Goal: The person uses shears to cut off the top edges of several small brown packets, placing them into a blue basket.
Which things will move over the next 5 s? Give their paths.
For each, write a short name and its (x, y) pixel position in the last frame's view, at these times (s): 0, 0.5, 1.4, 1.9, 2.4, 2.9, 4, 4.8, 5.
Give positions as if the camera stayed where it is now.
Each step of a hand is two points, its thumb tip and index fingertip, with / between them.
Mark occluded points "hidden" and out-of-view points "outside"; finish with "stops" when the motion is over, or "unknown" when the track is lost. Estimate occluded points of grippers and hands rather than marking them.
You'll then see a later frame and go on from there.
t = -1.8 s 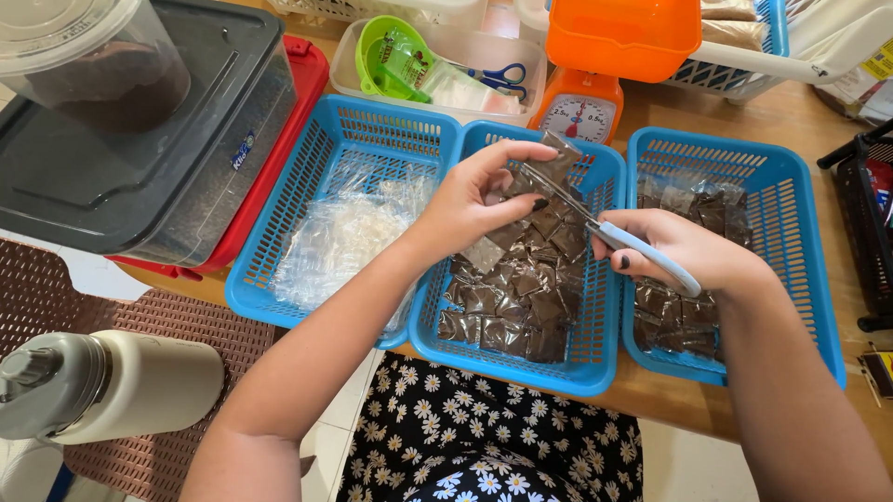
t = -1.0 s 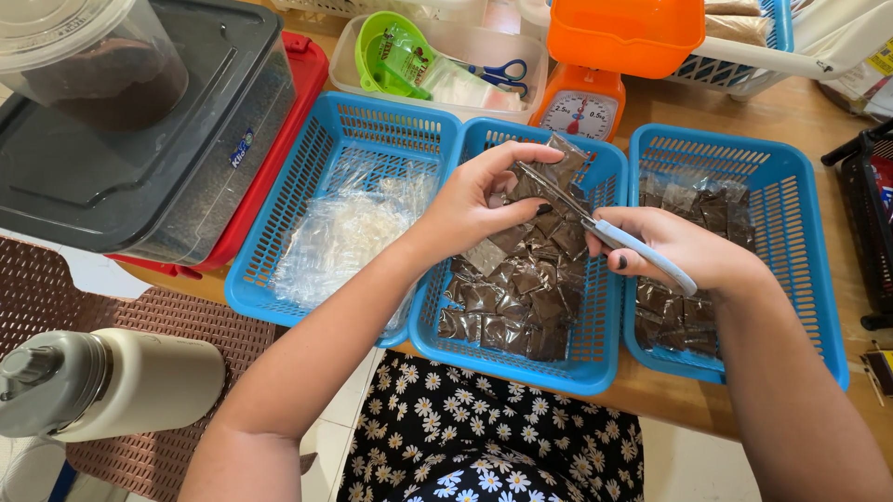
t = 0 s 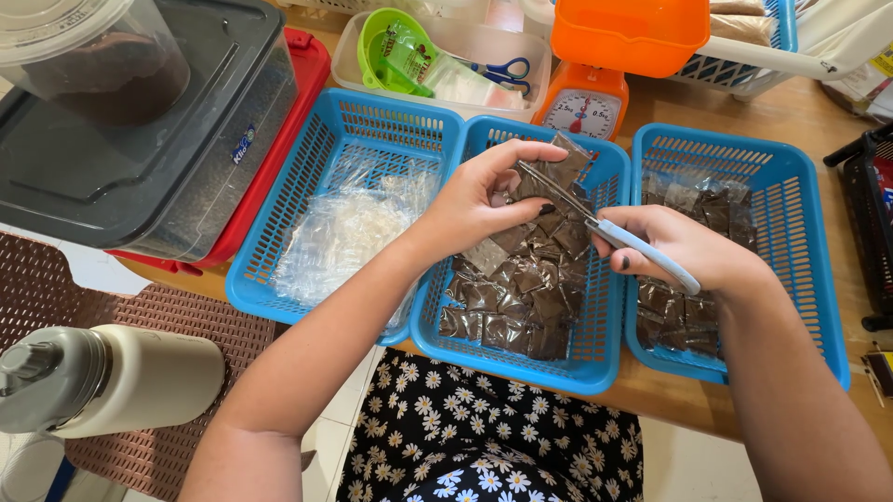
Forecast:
right hand: (611, 259)/(606, 262) (624, 259)/(611, 264) (613, 257)/(605, 261) (613, 258)/(607, 262) (611, 257)/(607, 262) (612, 256)/(621, 262) stops

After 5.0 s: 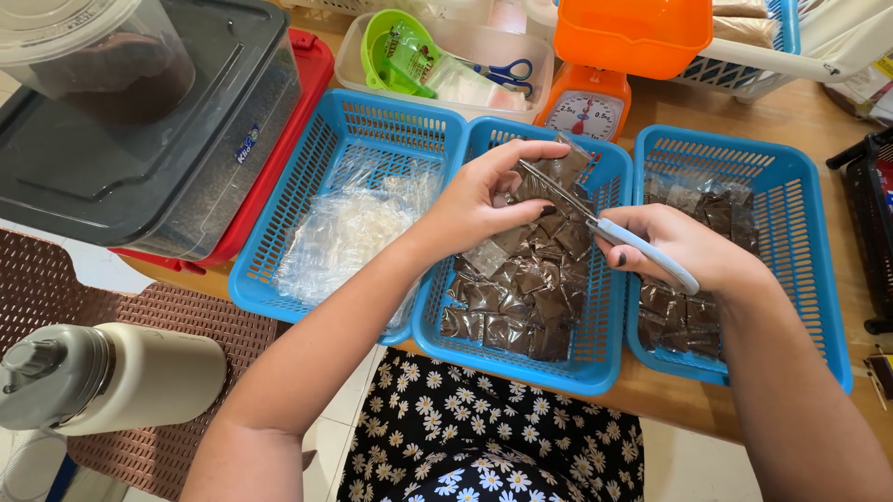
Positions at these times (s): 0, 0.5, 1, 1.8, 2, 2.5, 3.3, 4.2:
shears with light blue handles: (600, 226) (605, 227) (600, 226) (596, 228) (591, 228) (589, 230) (608, 193) (626, 171)
short strip of brown packets: (547, 181) (546, 181) (547, 185) (549, 196) (549, 202) (552, 206) (544, 217) (550, 211)
left hand: (544, 204)/(567, 152) (543, 202)/(563, 151) (547, 207)/(565, 157) (552, 221)/(573, 165) (553, 225)/(576, 171) (555, 230)/(580, 176) (555, 226)/(568, 147) (547, 215)/(574, 196)
right hand: (610, 254)/(625, 262) (614, 257)/(625, 264) (611, 257)/(625, 263) (608, 261)/(618, 266) (604, 262)/(603, 264) (608, 261)/(595, 264) (592, 222)/(590, 231) (608, 195)/(606, 206)

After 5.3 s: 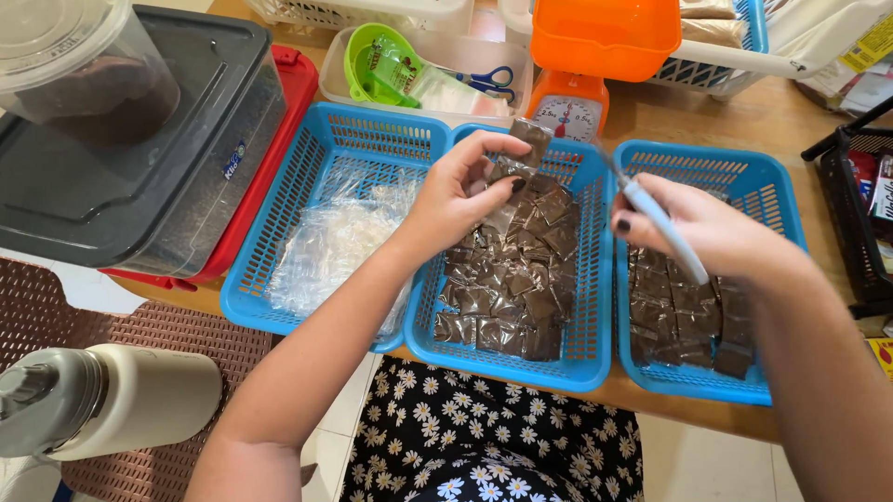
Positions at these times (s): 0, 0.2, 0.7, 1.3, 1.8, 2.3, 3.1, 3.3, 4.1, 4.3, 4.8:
shears with light blue handles: (629, 190) (605, 217) (587, 225) (589, 226) (587, 226) (589, 227) (586, 229) (589, 229) (585, 229) (578, 231) (576, 231)
short strip of brown packets: (513, 165) (517, 167) (531, 182) (529, 179) (530, 180) (530, 179) (536, 186) (536, 185) (537, 192) (541, 200) (543, 204)
left hand: (513, 184)/(524, 156) (515, 186)/(527, 154) (523, 205)/(540, 166) (521, 201)/(539, 160) (520, 203)/(540, 161) (521, 204)/(541, 161) (526, 211)/(547, 168) (525, 210)/(545, 167) (527, 213)/(544, 171) (532, 219)/(549, 178) (534, 225)/(552, 181)
right hand: (618, 221)/(619, 227) (612, 255)/(618, 252) (592, 254)/(604, 262) (594, 251)/(611, 261) (588, 248)/(608, 262) (590, 250)/(613, 263) (587, 256)/(611, 264) (589, 257)/(611, 265) (589, 259)/(608, 266) (591, 259)/(598, 268) (586, 260)/(597, 268)

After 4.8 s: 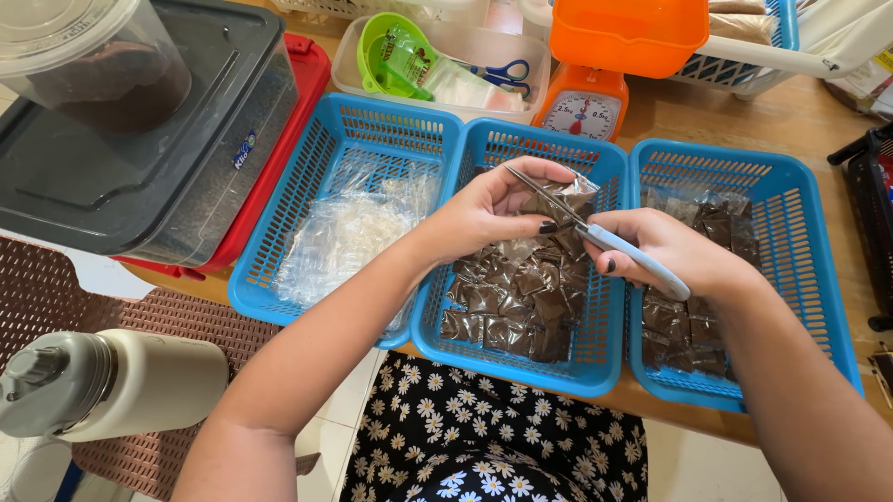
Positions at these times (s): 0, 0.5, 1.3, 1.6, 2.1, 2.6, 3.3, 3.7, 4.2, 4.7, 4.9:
shears with light blue handles: (590, 231) (601, 215) (591, 202) (616, 173) (624, 189) (604, 235) (602, 236) (596, 237) stops
short strip of brown packets: (557, 202) (548, 218) (548, 219) (564, 210) (536, 162) (548, 179) (549, 183) (551, 186) (551, 185) (554, 190) (557, 193)
left hand: (547, 225)/(567, 179) (549, 229)/(573, 169) (554, 231)/(571, 168) (548, 224)/(559, 202) (525, 193)/(548, 158) (531, 208)/(558, 172) (525, 213)/(562, 172) (535, 214)/(565, 173) (530, 215)/(565, 171) (539, 213)/(568, 170) (545, 220)/(571, 172)
right hand: (599, 262)/(610, 269) (598, 242)/(601, 251) (576, 227)/(577, 229) (595, 208)/(595, 211) (610, 214)/(612, 222) (601, 269)/(624, 268) (602, 268)/(630, 271) (593, 270)/(619, 271) (593, 271)/(623, 270) (590, 270)/(624, 269) (586, 272)/(610, 271)

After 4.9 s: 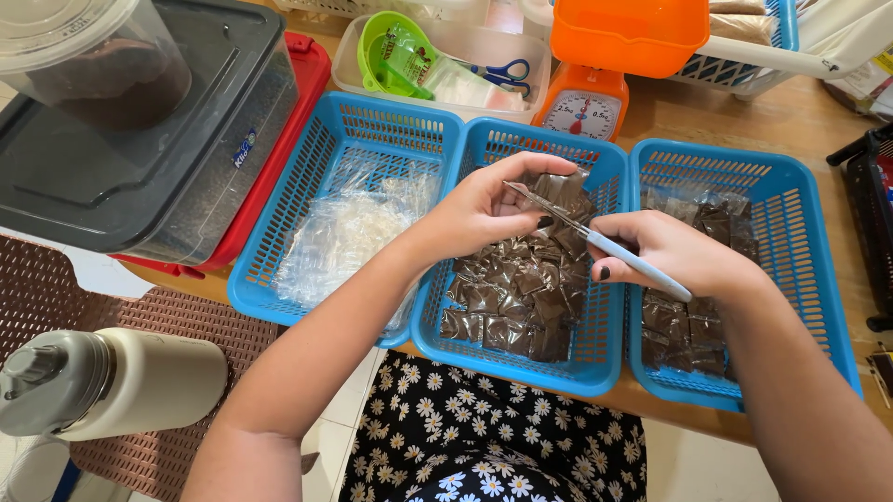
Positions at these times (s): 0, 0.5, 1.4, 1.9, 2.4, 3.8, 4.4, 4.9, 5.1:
shears with light blue handles: (592, 237) (594, 241) (587, 242) (795, 205) (841, 281) (818, 285) (812, 282) (658, 173) (633, 167)
long strip of brown packets: hidden hidden hidden hidden (681, 291) (677, 286) (726, 283) (579, 207) (566, 206)
left hand: (547, 219)/(574, 172) (546, 228)/(573, 177) (551, 241)/(586, 193) (516, 213)/(568, 186) (390, 200)/(391, 185) (670, 307)/(660, 313) (711, 249)/(741, 248) (566, 194)/(580, 201) (561, 199)/(565, 205)
right hand: (587, 272)/(611, 271) (591, 278)/(622, 273) (593, 282)/(606, 271) (779, 245)/(753, 247) (805, 289)/(809, 292) (784, 288)/(781, 301) (776, 289)/(776, 300) (607, 226)/(622, 196) (585, 214)/(605, 191)

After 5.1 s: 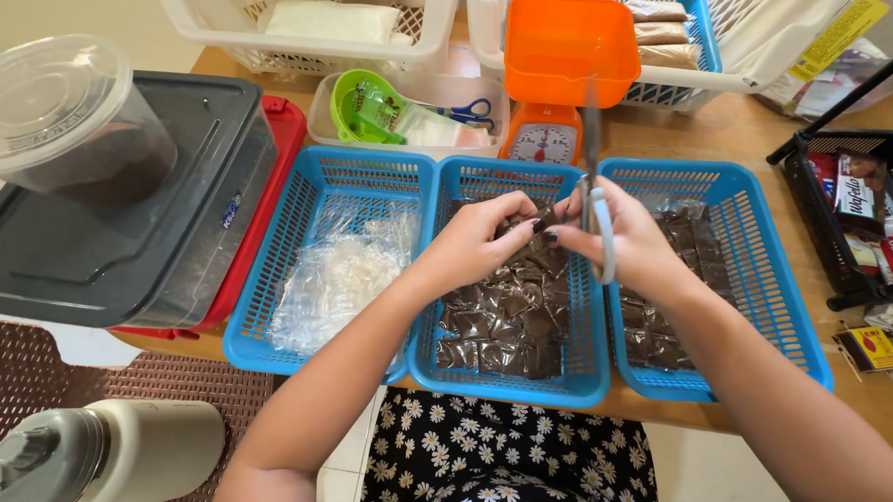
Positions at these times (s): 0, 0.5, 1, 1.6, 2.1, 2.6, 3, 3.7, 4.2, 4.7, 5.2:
shears with light blue handles: (593, 188) (612, 173) (614, 173) (588, 216) (569, 245) stops
long strip of brown packets: (537, 230) (542, 238) (538, 241) (483, 183) (496, 199) (497, 202) (500, 203) (503, 202) stops
left hand: (533, 224)/(537, 229) (529, 244)/(533, 239) (530, 245)/(547, 227) (488, 190)/(499, 162) (497, 208)/(514, 183) (499, 212)/(516, 185) (495, 213)/(510, 183) (501, 208)/(516, 180) stops
right hand: (556, 234)/(572, 212) (564, 218)/(581, 203) (567, 214)/(584, 198) (581, 239)/(588, 256) (575, 273)/(590, 279) (570, 273)/(590, 277) (564, 274)/(588, 280) (574, 275)/(594, 277) (579, 279)/(578, 279) (589, 278)/(577, 281) (581, 278)/(591, 281)

